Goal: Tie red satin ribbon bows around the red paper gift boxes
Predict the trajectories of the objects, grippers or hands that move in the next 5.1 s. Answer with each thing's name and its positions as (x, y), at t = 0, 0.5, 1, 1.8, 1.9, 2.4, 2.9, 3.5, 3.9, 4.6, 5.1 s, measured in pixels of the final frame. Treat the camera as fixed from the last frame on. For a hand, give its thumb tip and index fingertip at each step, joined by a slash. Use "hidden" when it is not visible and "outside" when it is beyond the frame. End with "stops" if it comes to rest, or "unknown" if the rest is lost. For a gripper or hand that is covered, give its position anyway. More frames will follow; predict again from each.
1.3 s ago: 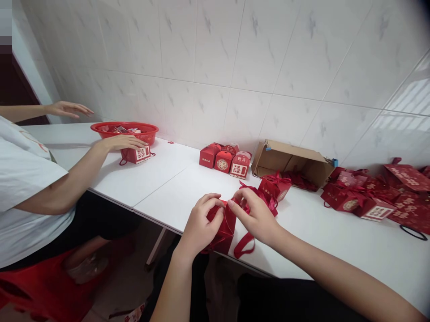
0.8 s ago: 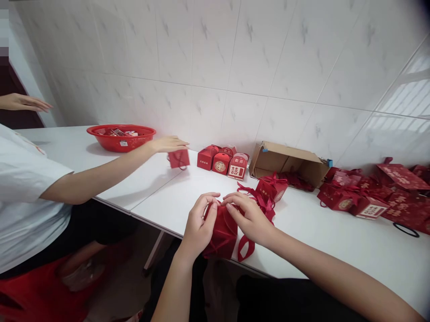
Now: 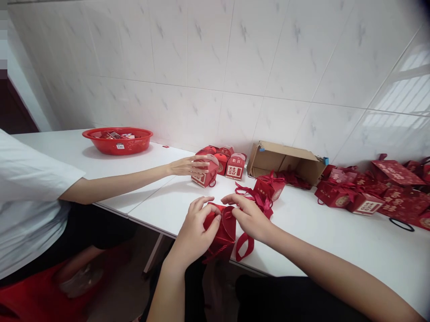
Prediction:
red paper gift box with petal flaps: (222, 232) (222, 234) (222, 236) (220, 235) (220, 234) (219, 231) (222, 235) (229, 238) (233, 240) (228, 239) (227, 238)
red satin ribbon: (244, 244) (243, 245) (243, 245) (242, 243) (242, 240) (246, 196) (243, 227) (220, 210) (219, 211) (208, 206) (223, 213)
left hand: (217, 217)/(222, 218) (218, 215)/(226, 215) (226, 214)/(229, 214) (211, 203)/(215, 201) (210, 204)/(214, 202) (214, 212)/(212, 212) (209, 206)/(209, 209) (216, 211)/(216, 212) (220, 213)/(222, 206) (193, 200)/(190, 203) (212, 209)/(210, 202)
right hand: (234, 210)/(221, 203) (235, 215)/(219, 211) (231, 214)/(219, 209) (224, 208)/(225, 217) (224, 207)/(226, 213) (256, 187)/(254, 195) (225, 202)/(228, 213) (222, 205)/(224, 213) (223, 214)/(222, 208) (229, 208)/(221, 203) (234, 204)/(239, 214)

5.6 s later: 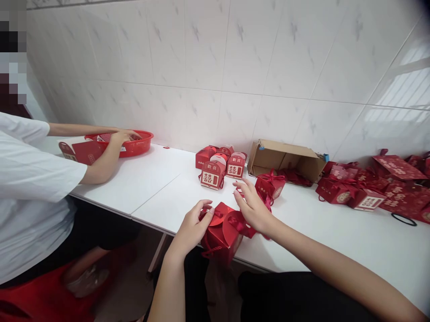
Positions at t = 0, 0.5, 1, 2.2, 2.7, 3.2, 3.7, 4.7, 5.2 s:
red paper gift box with petal flaps: (222, 233) (218, 224) (218, 225) (221, 223) (235, 225) (239, 227) stops
red satin ribbon: (232, 217) (223, 210) (219, 210) (220, 198) (232, 192) (237, 191) (239, 192) (244, 175) (239, 174)
left hand: (213, 208)/(214, 203) (210, 206)/(208, 207) (197, 205)/(191, 220) (205, 166)/(211, 166) (223, 149)/(229, 140) (224, 139)/(233, 134) (243, 148)/(245, 131) (246, 170)/(236, 141) (240, 161)/(237, 142)
right hand: (234, 191)/(232, 186) (223, 220)/(227, 203) (230, 197)/(239, 210) (246, 173)/(238, 167) (262, 153)/(249, 155) (270, 148)/(254, 150) (262, 148)/(261, 151) (258, 166)/(255, 175) (256, 168)/(249, 171)

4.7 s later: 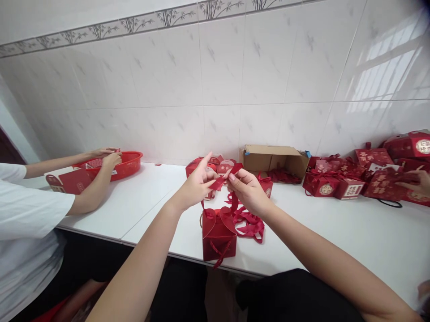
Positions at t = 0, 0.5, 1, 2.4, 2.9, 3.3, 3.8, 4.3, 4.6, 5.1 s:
red paper gift box with petal flaps: (219, 234) (219, 234) (220, 234) (219, 237) (219, 236) (217, 236) (214, 239) stops
red satin ribbon: (222, 185) (217, 185) (216, 215) (219, 221) (220, 222) (219, 221) (216, 223) (219, 223) (215, 223) (218, 218)
left hand: (223, 180)/(213, 154) (215, 173)/(213, 156) (161, 217)/(167, 203) (214, 224)/(212, 217) (214, 224)/(205, 224) (214, 225)/(205, 233) (209, 223)/(193, 233) (204, 220)/(198, 215) (205, 226)/(205, 219) (207, 228)/(210, 221)
right hand: (231, 175)/(231, 184) (231, 178)/(226, 181) (256, 205)/(267, 204) (222, 230)/(220, 216) (226, 224)/(232, 214) (226, 221)/(242, 224) (228, 219)/(244, 216) (229, 213)/(237, 223) (231, 239)/(238, 237) (233, 206)/(227, 205)

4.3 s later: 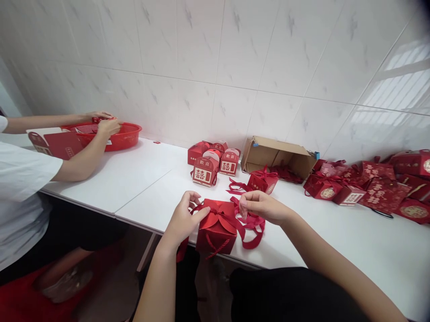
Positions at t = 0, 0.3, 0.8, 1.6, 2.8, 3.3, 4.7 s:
red paper gift box with petal flaps: (217, 228) (218, 228) (219, 229) (227, 230) (228, 231) stops
red satin ribbon: (225, 211) (220, 211) (226, 206) (232, 199) (223, 206) (224, 200) (224, 206)
left hand: (208, 206)/(201, 200) (209, 213)/(210, 205) (212, 215)/(214, 208) (223, 192)/(222, 187) (222, 200)/(212, 216) (226, 191)/(229, 189) (220, 207)/(221, 208)
right hand: (239, 202)/(245, 214) (237, 229)/(242, 228) (245, 196)/(237, 194) (239, 200)/(234, 191) (225, 207)/(226, 210) (222, 203)/(227, 217) (226, 209)/(227, 212)

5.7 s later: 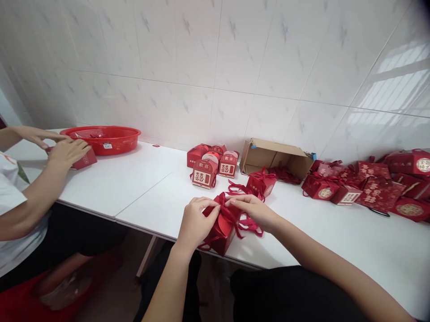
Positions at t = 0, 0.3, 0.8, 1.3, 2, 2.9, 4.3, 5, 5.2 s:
red satin ribbon: (224, 209) (223, 211) (221, 217) (220, 220) (219, 221) (219, 221) (220, 223) (221, 218) (221, 217)
left hand: (218, 207)/(221, 208) (215, 209)/(217, 211) (214, 213)/(219, 211) (214, 214)/(219, 211) (212, 214)/(215, 215) (217, 222)/(219, 214) (218, 216)/(215, 224) (219, 207)/(218, 213) (220, 207)/(214, 215)
right hand: (229, 201)/(227, 206) (232, 210)/(229, 202) (223, 200)/(221, 200) (234, 210)/(218, 212) (232, 219)/(215, 226) (231, 219)/(216, 227) (233, 220)/(216, 228) (231, 207)/(224, 206) (228, 207)/(227, 196)

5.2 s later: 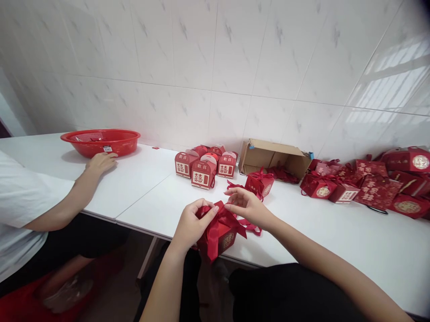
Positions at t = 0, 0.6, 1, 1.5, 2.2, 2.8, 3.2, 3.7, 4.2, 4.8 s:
red paper gift box with petal flaps: (218, 233) (218, 232) (220, 231) (220, 233) (220, 233) (222, 233) (221, 232) (220, 237) (221, 237) (239, 213)
red satin ribbon: (219, 217) (220, 217) (222, 216) (223, 216) (224, 216) (223, 213) (218, 219) (214, 225) (217, 224) (237, 195)
left hand: (218, 208)/(212, 215) (220, 212)/(217, 213) (222, 211)/(219, 213) (222, 215)/(218, 215) (224, 215)/(218, 206) (220, 203)/(218, 212) (216, 200)/(220, 201) (215, 200)/(219, 204) (208, 196)/(209, 200) (190, 191)/(193, 195)
right hand: (225, 207)/(224, 196) (225, 204)/(228, 207) (227, 206)/(231, 206) (231, 201)/(234, 202) (233, 198)/(236, 201) (234, 195)/(236, 195) (223, 214)/(223, 214) (223, 224)/(223, 225) (225, 219)/(223, 219) (250, 193)/(250, 197)

